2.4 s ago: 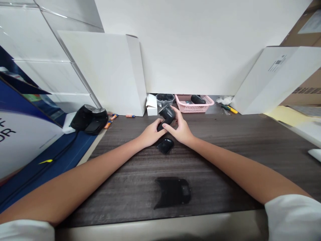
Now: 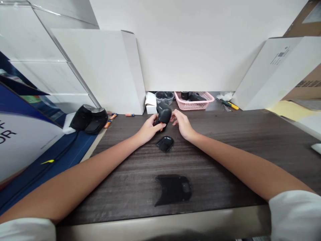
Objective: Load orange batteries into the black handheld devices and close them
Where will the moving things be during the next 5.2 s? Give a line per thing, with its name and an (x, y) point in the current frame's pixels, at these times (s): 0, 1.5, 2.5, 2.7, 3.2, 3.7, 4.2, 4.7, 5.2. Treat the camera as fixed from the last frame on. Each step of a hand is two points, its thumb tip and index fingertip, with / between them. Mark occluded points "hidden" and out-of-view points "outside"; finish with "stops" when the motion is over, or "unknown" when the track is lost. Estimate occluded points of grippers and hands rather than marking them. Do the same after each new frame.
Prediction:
black handheld device: (163, 115) (161, 122) (154, 113) (153, 113) (154, 113) (155, 113) (156, 114) (157, 115) (158, 115)
black battery cover: (165, 143) (165, 143) (165, 143) (165, 143) (165, 143) (161, 162) (161, 139) stops
orange battery: hidden (163, 125) (166, 137) (170, 135) (171, 127) (172, 117) stops
orange battery: hidden (160, 125) (154, 122) (153, 123) (163, 127) (166, 126) (166, 126) (166, 126) hidden
left hand: (167, 125)/(165, 119) (164, 119)/(166, 117) (156, 117)/(154, 115) (155, 117)/(153, 115) (159, 117)/(155, 116) (159, 115)/(156, 115) (154, 110)/(156, 115) unknown
right hand: (174, 110)/(170, 118) (162, 128)/(159, 116) (165, 128)/(162, 127) (162, 139)/(163, 133) (167, 128)/(168, 126) (153, 157)/(155, 145) (159, 151)/(157, 136) (160, 138)/(162, 133) (160, 146)/(161, 133)

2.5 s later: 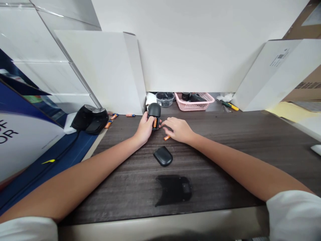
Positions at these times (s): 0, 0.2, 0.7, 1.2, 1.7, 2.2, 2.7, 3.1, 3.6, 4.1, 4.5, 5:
black handheld device: (154, 114) (154, 113) (155, 113) (155, 114) (156, 115) (158, 115) (159, 115) stops
black battery cover: (163, 156) (163, 156) (163, 156) (162, 162) (162, 139) stops
orange battery: (167, 137) (171, 135) (174, 128) (176, 122) stops
orange battery: (155, 123) (154, 123) (164, 128) (167, 126) (167, 126) (167, 126) hidden hidden hidden hidden hidden hidden
left hand: (157, 117)/(155, 116) (156, 118)/(154, 116) (160, 118)/(155, 116) (160, 115)/(156, 115) (155, 110)/(157, 115) unknown
right hand: (166, 128)/(163, 127) (163, 139)/(164, 133) (167, 128)/(168, 126) (154, 157)/(156, 146) (159, 151)/(157, 136) (161, 139)/(162, 133) (160, 146)/(161, 133) stops

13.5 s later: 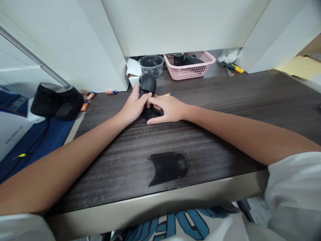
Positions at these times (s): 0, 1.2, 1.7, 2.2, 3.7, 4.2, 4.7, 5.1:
black handheld device: (147, 86) (147, 86) (147, 86) (147, 87) hidden (138, 83) (142, 77) (146, 79)
black battery cover: (151, 114) (151, 114) (151, 113) (151, 113) (155, 101) (154, 87) (150, 95) (148, 96)
right hand: (148, 124)/(150, 110) (148, 124)/(150, 110) (148, 124)/(149, 110) (149, 123)/(150, 110) (153, 108)/(156, 100) (152, 92)/(158, 88) (148, 101)/(151, 100) (149, 95)/(151, 98)

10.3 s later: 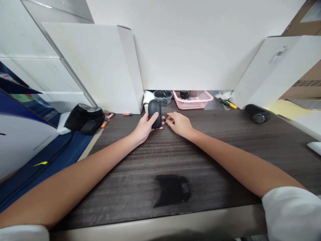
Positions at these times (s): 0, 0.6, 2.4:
orange battery: hidden (168, 113) (158, 120)
black battery cover: (156, 121) (158, 123) (168, 143)
left hand: (159, 112)/(159, 113) (161, 114)/(161, 114) (160, 123)/(161, 113)
right hand: (167, 121)/(168, 120) (165, 116)/(166, 115) (157, 124)/(160, 126)

